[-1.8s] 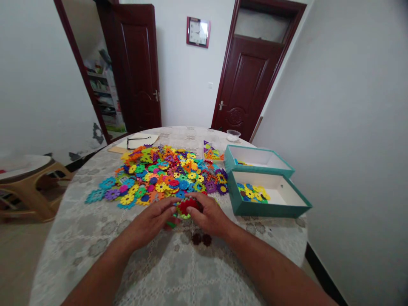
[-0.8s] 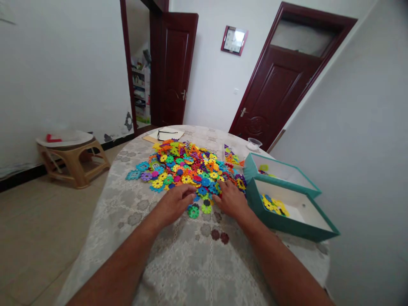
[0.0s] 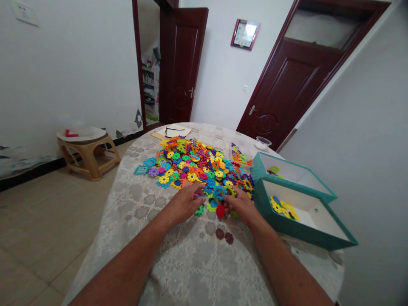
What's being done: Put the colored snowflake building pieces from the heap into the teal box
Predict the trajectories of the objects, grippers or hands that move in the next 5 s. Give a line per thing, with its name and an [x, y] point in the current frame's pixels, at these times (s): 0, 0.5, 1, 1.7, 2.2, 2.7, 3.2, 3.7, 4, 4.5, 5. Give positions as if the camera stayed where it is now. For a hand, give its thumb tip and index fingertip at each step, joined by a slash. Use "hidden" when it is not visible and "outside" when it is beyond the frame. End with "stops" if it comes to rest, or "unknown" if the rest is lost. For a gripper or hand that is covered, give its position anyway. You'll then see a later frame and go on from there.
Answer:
red snowflake piece: [221, 211] [221, 211] [221, 211] [221, 211] [221, 211] [218, 210] [217, 210] [207, 198] [203, 199] [242, 182] hidden
stack of multicolored snowflake pieces: [220, 193] [214, 199] [210, 198] [210, 204] [195, 196] [194, 200] [187, 198] [185, 199] [185, 200] [186, 201] [194, 201]
left hand: [204, 199]/[207, 189] [210, 199]/[210, 197] [207, 197]/[207, 200] [208, 203]/[212, 204] [195, 193]/[193, 194] [189, 198]/[192, 197] [182, 196]/[190, 189] [178, 201]/[185, 199] [178, 200]/[183, 198] [180, 200]/[185, 197] [191, 200]/[193, 199]
right hand: [222, 197]/[224, 194] [218, 201]/[220, 199] [211, 206]/[213, 204] [211, 214]/[209, 204] [227, 203]/[222, 201] [212, 220]/[207, 209] [214, 217]/[214, 212] [212, 200]/[210, 190] [212, 202]/[208, 195] [248, 187]/[247, 186] [254, 186]/[250, 182]

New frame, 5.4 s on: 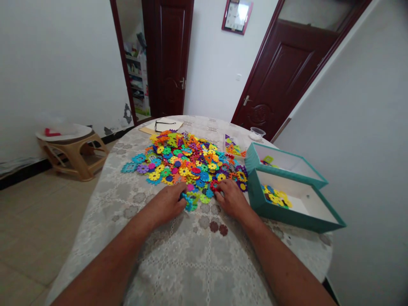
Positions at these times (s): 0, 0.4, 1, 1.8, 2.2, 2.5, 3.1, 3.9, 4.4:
stack of multicolored snowflake pieces: [187, 201] [196, 207] stops
left hand: [182, 200]/[185, 199] [192, 205]/[197, 205] [193, 207]/[198, 204] [193, 210]/[197, 206] [191, 208]/[197, 205] [191, 209]/[197, 205] [190, 209]/[196, 205] [189, 207]/[195, 203] [189, 207]/[195, 202]
right hand: [217, 193]/[216, 191] [223, 188]/[221, 189] [215, 193]/[210, 194] [214, 192]/[215, 190] [208, 195]/[210, 191] [210, 194]/[211, 194] [216, 189]/[211, 185] [228, 194]/[228, 190] [227, 202]/[226, 197]

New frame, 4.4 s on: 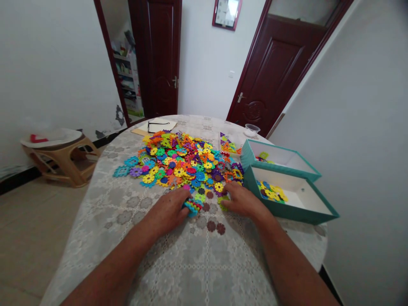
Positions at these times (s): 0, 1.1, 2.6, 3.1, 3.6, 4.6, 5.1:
stack of multicolored snowflake pieces: [193, 207] [194, 206] [195, 211] [195, 211] [196, 207] [259, 153] [259, 158]
lime green square piece: [223, 202] [222, 214] hidden hidden hidden hidden hidden
left hand: [185, 208]/[191, 203] [186, 209]/[191, 201] [186, 213]/[194, 206] [185, 214]/[193, 207] [187, 210]/[195, 194] [183, 202]/[186, 192] [182, 204]/[186, 194]
right hand: [223, 201]/[223, 196] [228, 209]/[221, 205] [217, 193]/[211, 188] [222, 181]/[219, 187] [199, 203]/[193, 201] [263, 153]/[264, 144] [265, 149]/[264, 142]

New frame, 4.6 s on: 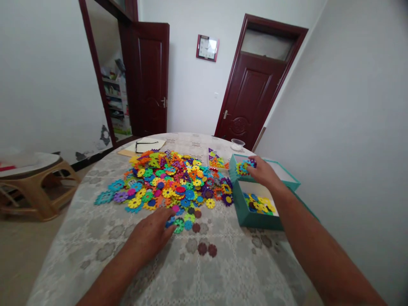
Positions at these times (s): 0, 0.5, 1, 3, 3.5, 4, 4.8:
green snowflake piece: [178, 225] [178, 225] [178, 225] [178, 225] [186, 225] [202, 207] hidden
left hand: [173, 225]/[177, 214] [172, 228]/[176, 216] [172, 231]/[176, 221] [171, 233]/[177, 224] [180, 232]/[187, 220] [175, 223]/[184, 212] [181, 230]/[185, 221]
right hand: [248, 167]/[248, 159] [250, 163]/[249, 156] [221, 188]/[218, 183] [185, 230]/[182, 225] [188, 230]/[188, 231] [202, 213]/[207, 214] [236, 190]/[231, 187]

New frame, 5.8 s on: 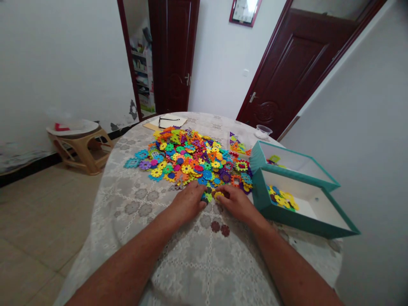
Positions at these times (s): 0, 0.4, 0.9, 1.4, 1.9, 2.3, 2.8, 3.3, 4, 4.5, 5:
yellow snowflake piece: [219, 196] [218, 194] [216, 198] [213, 198] [211, 200] [212, 200] [212, 202] [214, 201] [250, 179] hidden hidden
left hand: [203, 203]/[207, 192] [204, 203]/[205, 197] [203, 203]/[207, 198] [198, 202]/[207, 192] [197, 205]/[205, 203] [199, 205]/[206, 199] [199, 205]/[205, 199] [203, 207]/[208, 200] [209, 194]/[211, 188] [207, 192]/[208, 188] [201, 187]/[202, 183]
right hand: [218, 196]/[214, 194] [216, 195]/[213, 191] [215, 200]/[214, 199] [212, 202]/[205, 198] [213, 202]/[207, 202] [212, 202]/[207, 200] [212, 206]/[208, 202] [207, 209]/[204, 202] [245, 177]/[240, 172] [281, 183]/[274, 177] [227, 194]/[217, 183]

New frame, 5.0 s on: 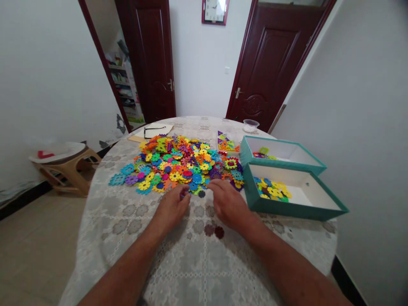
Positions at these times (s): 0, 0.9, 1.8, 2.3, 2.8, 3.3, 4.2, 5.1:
blue snowflake piece: hidden hidden [200, 201] [204, 204] [238, 172] hidden hidden hidden
lime green snowflake piece: hidden hidden hidden [197, 208] [196, 206] [194, 197] [247, 152] hidden
left hand: [190, 193]/[191, 189] [192, 200]/[190, 182] [194, 205]/[194, 199] [190, 212]/[193, 211] [198, 215]/[193, 204] [195, 205]/[197, 190] [191, 198]/[195, 193] [115, 175]/[107, 169]
right hand: [217, 196]/[205, 187] [204, 205]/[202, 203] [205, 205]/[198, 197] [206, 208]/[201, 201] [239, 175]/[235, 169] [252, 170]/[247, 167] [253, 162]/[253, 150] [189, 231]/[177, 227]

